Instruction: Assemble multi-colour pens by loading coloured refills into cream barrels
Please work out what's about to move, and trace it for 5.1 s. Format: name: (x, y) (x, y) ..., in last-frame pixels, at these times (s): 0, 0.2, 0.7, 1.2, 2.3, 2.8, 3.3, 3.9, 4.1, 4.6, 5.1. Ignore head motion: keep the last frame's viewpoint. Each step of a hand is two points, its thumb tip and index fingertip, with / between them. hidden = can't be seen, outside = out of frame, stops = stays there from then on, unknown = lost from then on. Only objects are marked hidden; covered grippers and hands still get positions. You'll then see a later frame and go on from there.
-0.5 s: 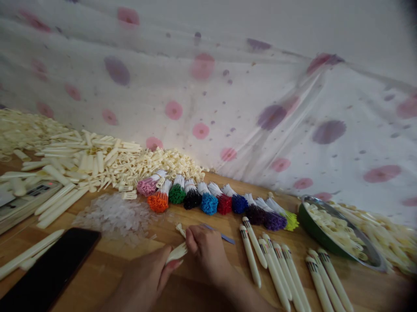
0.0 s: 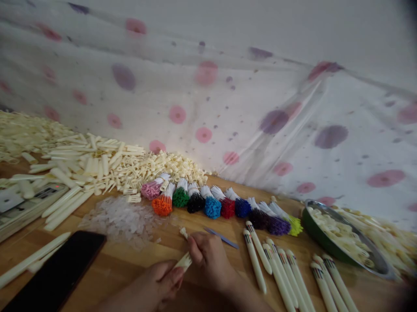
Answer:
cream slotted pen barrel: (182, 264) (176, 259) (164, 238) (140, 213) (133, 212) (137, 213) (139, 213) (163, 241) (162, 243) (158, 253) (157, 251)
pink-tipped refill: hidden hidden hidden hidden hidden hidden hidden (199, 214) (195, 223) (173, 262) (173, 252)
left hand: (186, 264)/(179, 286) (176, 260)/(175, 277) (161, 242)/(160, 249) (140, 216)/(145, 212) (142, 209)/(136, 221) (144, 190)/(147, 191) (147, 188)/(148, 183) (170, 240)/(165, 242) (168, 243)/(163, 244) (164, 253)/(156, 249) (161, 250)/(155, 247)
right hand: (189, 236)/(194, 258) (185, 232)/(188, 252) (171, 215)/(175, 230) (150, 186)/(153, 193) (147, 189)/(148, 188) (146, 190)/(147, 186) (143, 196)/(141, 196) (219, 203)/(226, 204) (210, 213)/(216, 214) (185, 276)/(180, 274) (183, 272)/(179, 271)

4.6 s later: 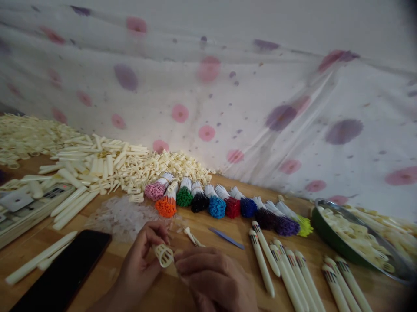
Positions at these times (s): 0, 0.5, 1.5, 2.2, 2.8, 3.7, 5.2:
cream slotted pen barrel: (162, 253) (161, 252) (161, 243) (163, 240) (169, 250) (169, 255) (163, 243)
pink-tipped refill: (176, 265) (176, 254) (176, 242) hidden hidden hidden hidden
left hand: (168, 254)/(159, 249) (165, 251)/(159, 247) (159, 243)/(161, 240) (164, 243)/(169, 234) (167, 253)/(180, 243) (175, 257)/(187, 247) (168, 245)/(169, 244)
right hand: (189, 280)/(183, 280) (187, 275)/(182, 276) (180, 242)/(176, 245) (213, 227)/(212, 225) (188, 242)/(179, 244) (184, 263)/(179, 257) (195, 224)/(192, 223)

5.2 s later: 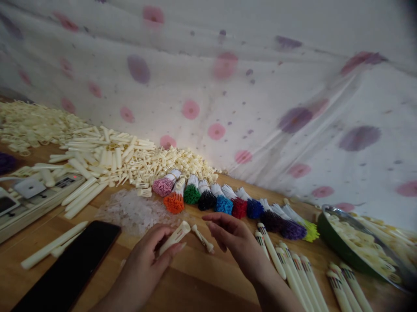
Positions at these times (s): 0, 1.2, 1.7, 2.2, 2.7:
cream slotted pen barrel: (173, 238) (164, 257) (167, 247) (165, 236) (171, 238)
green-tipped refill: hidden hidden (214, 205) (193, 198) (205, 239)
left hand: (179, 240)/(179, 240) (167, 249)/(162, 251) (164, 247)/(168, 244) (161, 237)/(167, 231) (163, 238)/(176, 229)
right hand: (207, 221)/(202, 220) (194, 194)/(197, 192) (228, 211)/(228, 222) (213, 204)/(214, 212) (233, 243)/(229, 248)

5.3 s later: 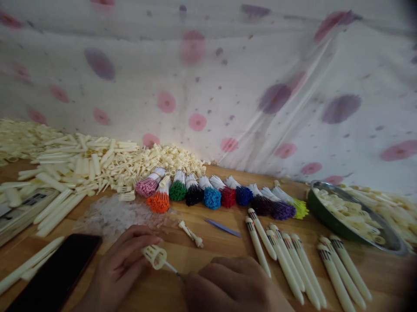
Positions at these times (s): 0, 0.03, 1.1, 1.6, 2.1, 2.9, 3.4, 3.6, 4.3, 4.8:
cream slotted pen barrel: (152, 255) (153, 255) (156, 259) (156, 259) (156, 244) (156, 249) (156, 252) (157, 252) (162, 260) (159, 257)
green-tipped refill: (170, 268) (170, 268) (176, 270) (171, 268) (169, 248) (168, 249) (170, 250) (170, 248) hidden hidden
left hand: (146, 251)/(158, 242) (146, 251)/(158, 242) (157, 250)/(163, 246) (155, 253)/(162, 248) (156, 246)/(164, 234) (161, 251)/(169, 236) (164, 255)/(173, 239) (164, 257)/(174, 241) (170, 265)/(182, 252) (167, 261)/(179, 247)
right hand: (191, 292)/(197, 311) (190, 291)/(195, 311) (196, 279)/outside (198, 272)/(194, 302) (173, 240)/(178, 265) (178, 251)/(167, 260) (177, 251)/(166, 251) (176, 250)/(165, 254) (181, 248)/(169, 262) (185, 259)/(172, 251)

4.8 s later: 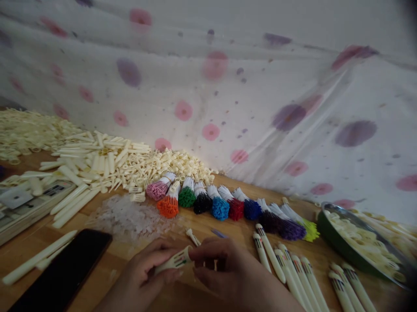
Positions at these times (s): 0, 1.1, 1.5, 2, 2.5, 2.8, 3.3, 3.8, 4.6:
cream slotted pen barrel: (172, 263) (144, 235) (144, 237) (155, 229) (158, 227) (172, 246) (178, 251) (180, 258) (182, 262)
orange-tipped refill: hidden hidden hidden hidden (182, 221) (218, 223) (208, 251) (202, 259) (206, 265)
left hand: (180, 268)/(192, 255) (160, 230)/(154, 226) (163, 226)/(156, 224) (171, 213)/(164, 215) (171, 213)/(168, 212) (172, 251)/(177, 236) (171, 256)/(187, 241) (173, 260)/(191, 246) (176, 269)/(192, 252)
right hand: (197, 268)/(185, 258) (170, 203)/(175, 204) (170, 206)/(173, 206) (174, 204)/(178, 200) (201, 225)/(198, 234) (239, 223)/(236, 232) (235, 248)/(231, 257) (217, 256)/(216, 265) (228, 260)/(226, 274)

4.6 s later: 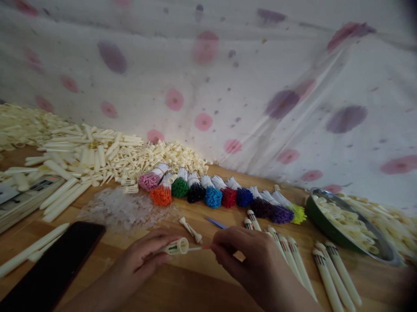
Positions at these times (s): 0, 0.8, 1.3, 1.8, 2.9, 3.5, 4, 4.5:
cream slotted pen barrel: (173, 248) (173, 248) (173, 246) (172, 246) (173, 247) (174, 253) (177, 268) (178, 270)
orange-tipped refill: (194, 249) (193, 247) (194, 246) (193, 247) (186, 245) (188, 251) (186, 263) hidden
left hand: (167, 254)/(182, 238) (167, 251)/(184, 235) (166, 251)/(183, 234) (166, 250)/(183, 234) (168, 252)/(184, 235) (173, 260)/(188, 244) (178, 270)/(179, 292) (179, 272)/(178, 295)
right hand: (215, 243)/(213, 256) (215, 243)/(212, 256) (216, 242)/(212, 252) (215, 242)/(211, 252) (193, 237)/(189, 249) (196, 249)/(185, 250) (202, 261)/(184, 266) (199, 263)/(181, 268)

